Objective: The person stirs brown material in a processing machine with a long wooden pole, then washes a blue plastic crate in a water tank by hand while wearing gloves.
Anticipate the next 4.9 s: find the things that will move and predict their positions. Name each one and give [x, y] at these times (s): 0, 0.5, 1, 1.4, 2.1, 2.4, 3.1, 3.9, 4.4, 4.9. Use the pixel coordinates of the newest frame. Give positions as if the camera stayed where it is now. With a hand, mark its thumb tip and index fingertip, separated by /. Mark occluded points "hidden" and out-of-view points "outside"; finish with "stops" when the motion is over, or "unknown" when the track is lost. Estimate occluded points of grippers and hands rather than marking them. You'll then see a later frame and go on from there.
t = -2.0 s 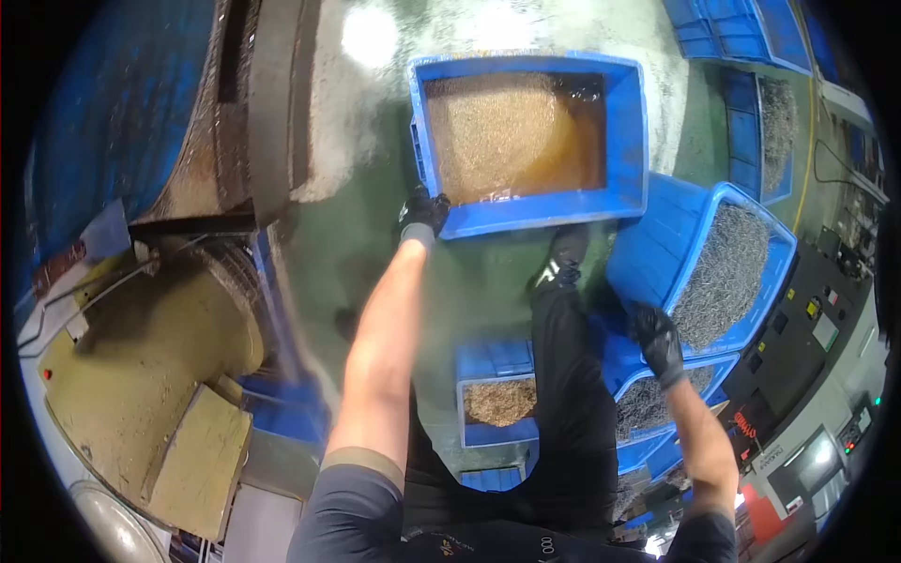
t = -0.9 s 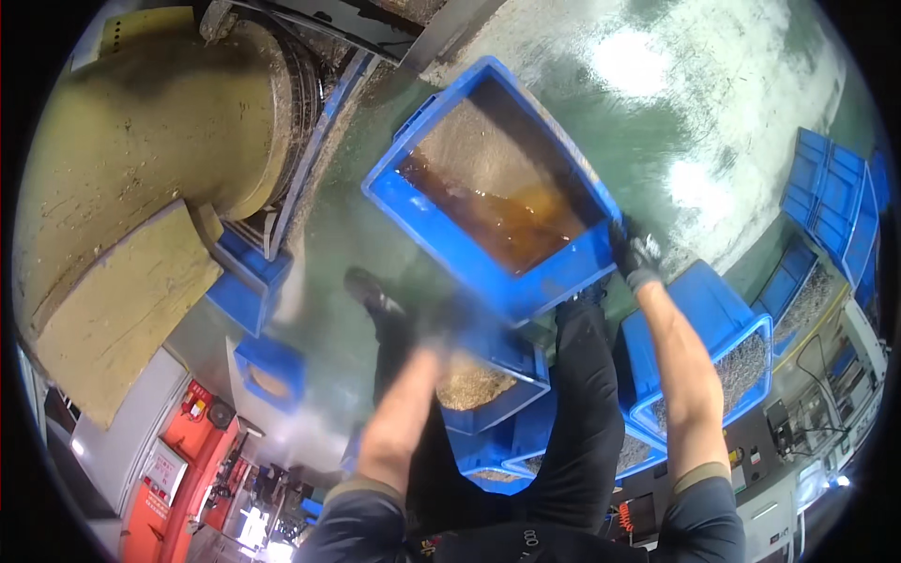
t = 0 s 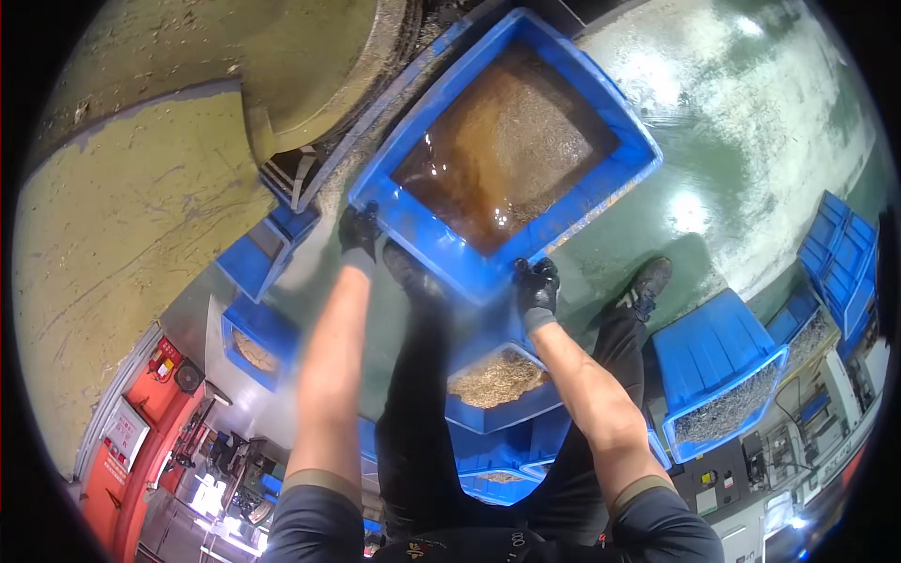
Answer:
blue plastic crate of oily brass chips: [503, 155] [450, 128] [448, 179] stops
shovel with long wooden handle: hidden hidden hidden [63, 167] [63, 167] [63, 167] [69, 184] [53, 356] [86, 407] [148, 500]
left hand: [341, 205]/[335, 199] [379, 214]/[373, 218] [338, 307]/[339, 305] [165, 378]/[169, 354] [104, 281]/[105, 264] unknown
right hand: [494, 254]/[504, 258] [471, 251]/[473, 245] [470, 276]/[489, 306] unknown

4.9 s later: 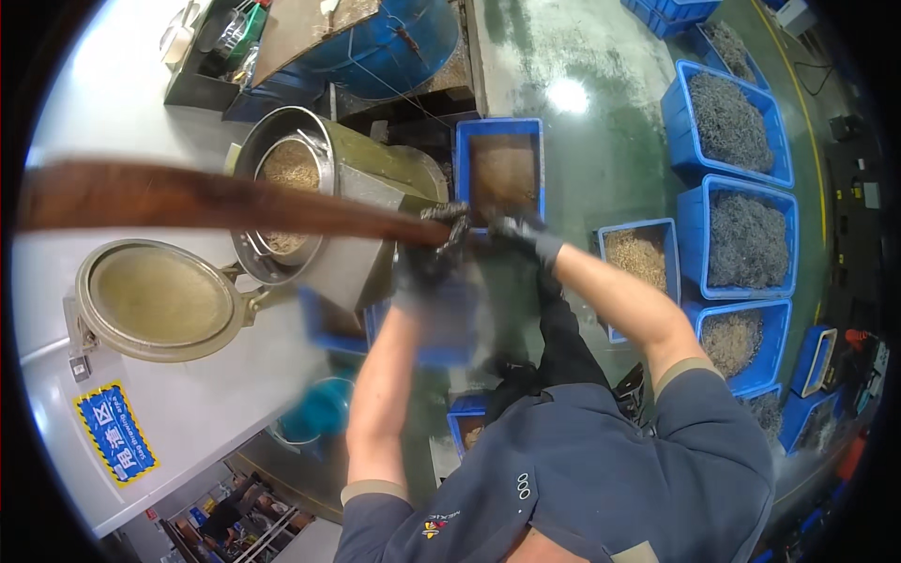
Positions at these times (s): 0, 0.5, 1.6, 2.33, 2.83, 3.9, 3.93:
shovel with long wooden handle: [429, 232] [452, 163] [413, 270] [444, 394] [459, 384] [504, 304] [504, 297]
left hand: [448, 235]/[446, 222] [490, 184]/[484, 178] [158, 457]/[73, 403] [381, 550]/[346, 542] [420, 519]/[413, 497] [499, 461]/[498, 461] [499, 465]/[496, 466]
right hand: [478, 239]/[465, 223] [354, 73]/[337, 55] [349, 254]/[357, 245] [424, 436]/[409, 428] [453, 423]/[444, 421] [505, 310]/[513, 297] [500, 308]/[510, 301]

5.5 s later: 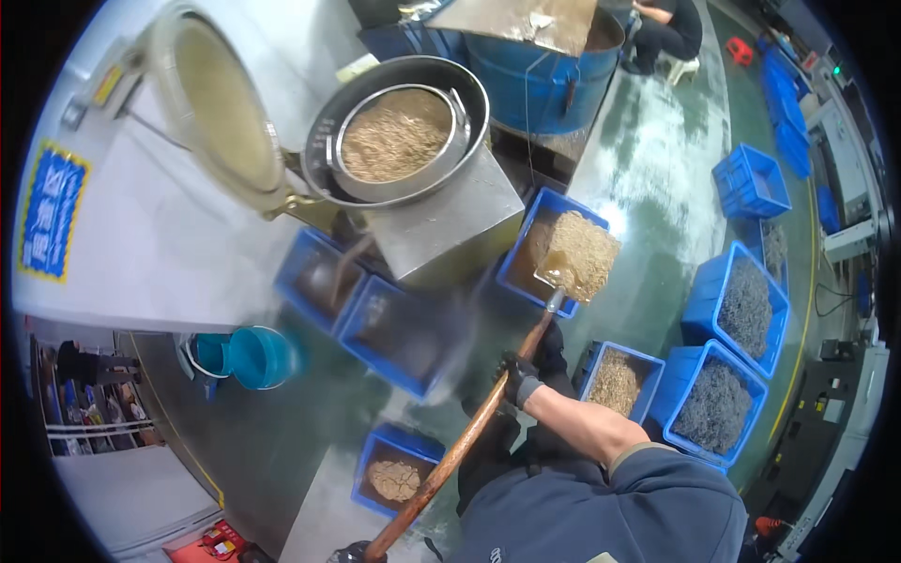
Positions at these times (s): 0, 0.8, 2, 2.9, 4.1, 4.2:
shovel with long wooden handle: [497, 394] [466, 440] [435, 423] [395, 366] [419, 368] [408, 356]
left hand: [382, 554]/[372, 548] outside outside outside [434, 531]/[440, 522] [429, 529]/[435, 520]
right hand: [504, 351]/[505, 355] [496, 359]/[496, 374] [489, 319]/[492, 336] [396, 260]/[406, 264] [387, 294]/[390, 301] [381, 297]/[383, 302]

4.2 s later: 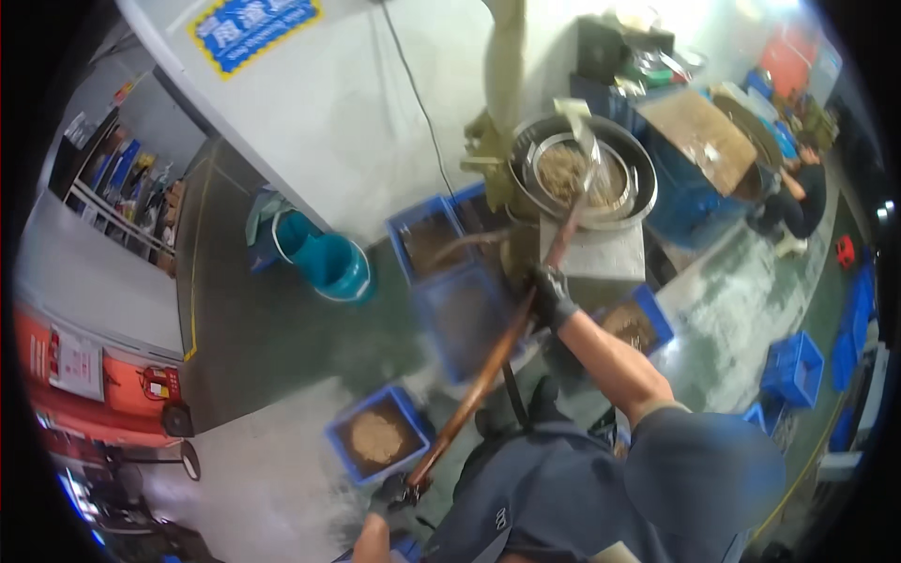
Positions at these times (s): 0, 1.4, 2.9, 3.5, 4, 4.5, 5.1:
shovel with long wooden handle: [515, 331] [589, 300] [541, 383] [547, 401] [563, 391] [564, 402] [548, 410]
left hand: [420, 483]/[426, 480] [636, 247]/[643, 245] [409, 467]/[415, 464] [366, 497]/[378, 500] [390, 473]/[391, 489] [407, 488]/[415, 498] [368, 481]/[372, 471]
right hand: [524, 278]/[522, 283] [580, 320]/[571, 317] [555, 361]/[553, 363] [564, 373]/[563, 373] [579, 370]/[578, 370] [586, 376]/[585, 376] [571, 384]/[571, 386]

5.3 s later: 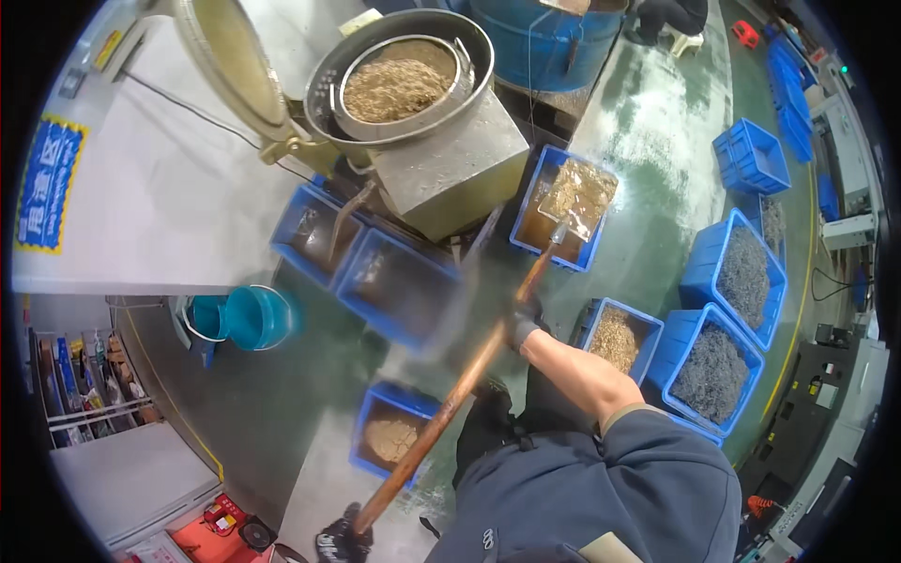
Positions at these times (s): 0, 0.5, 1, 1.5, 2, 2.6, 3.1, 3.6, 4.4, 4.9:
shovel with long wooden handle: [487, 352] [486, 353] [479, 355] [474, 345] [498, 348] [446, 338] [284, 302] [401, 294] [415, 290] [404, 298]
left hand: [365, 525]/[355, 507] [339, 543]/[331, 522] [331, 522]/[326, 504] [332, 522]/[326, 500] outside/[350, 553] outside outside [446, 531]/[437, 528] [451, 513]/[444, 511] [446, 515]/[437, 511]
right hand: [504, 298]/[504, 303] [507, 291]/[507, 296] [511, 284]/[510, 286] [503, 268]/[504, 272] [519, 260]/[519, 269] [471, 208]/[473, 222] [269, 197]/[279, 212] [374, 213]/[376, 221] [404, 225]/[405, 234] [375, 251]/[376, 259]

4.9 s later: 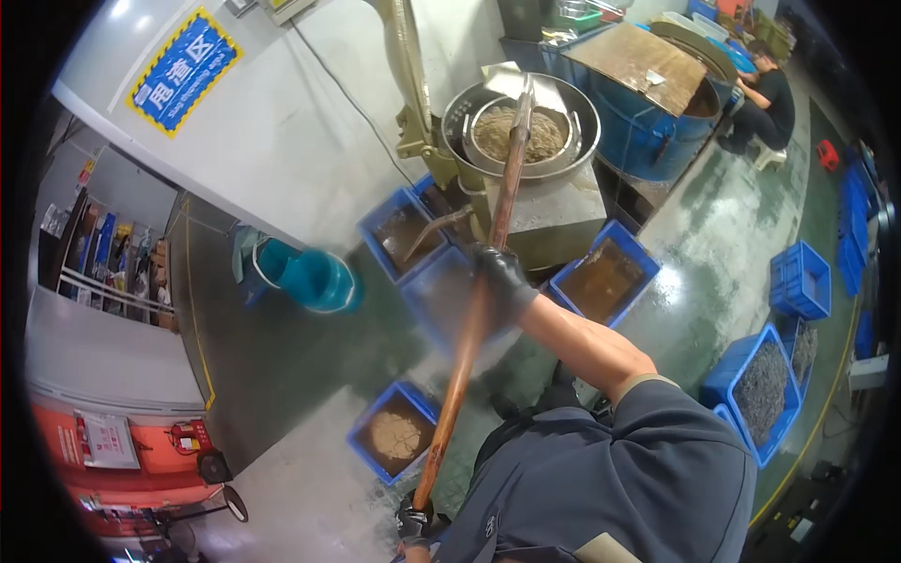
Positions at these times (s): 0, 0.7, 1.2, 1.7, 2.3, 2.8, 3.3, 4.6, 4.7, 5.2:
shovel with long wooden handle: [480, 296] [569, 355] [586, 324] [597, 310] [595, 310] [568, 332] [568, 339] [315, 281] [318, 275] [345, 201]
left hand: [426, 501]/[419, 495] [429, 487]/[421, 481] [464, 449]/[455, 446] [475, 432]/[463, 428] [453, 434]/[449, 431] [445, 461]/[436, 462] [487, 414]/[477, 404] [308, 282]/[313, 274] [312, 277]/[317, 270] [334, 187]/[336, 189]
right hand: [476, 249]/[475, 255] [586, 320]/[585, 321] [600, 298]/[599, 300] [613, 282]/[609, 285] [609, 283]/[605, 287] [581, 308]/[575, 309] [566, 328]/[564, 327] [551, 451]/[548, 455] [549, 456]/[546, 459] [511, 520]/[509, 523]

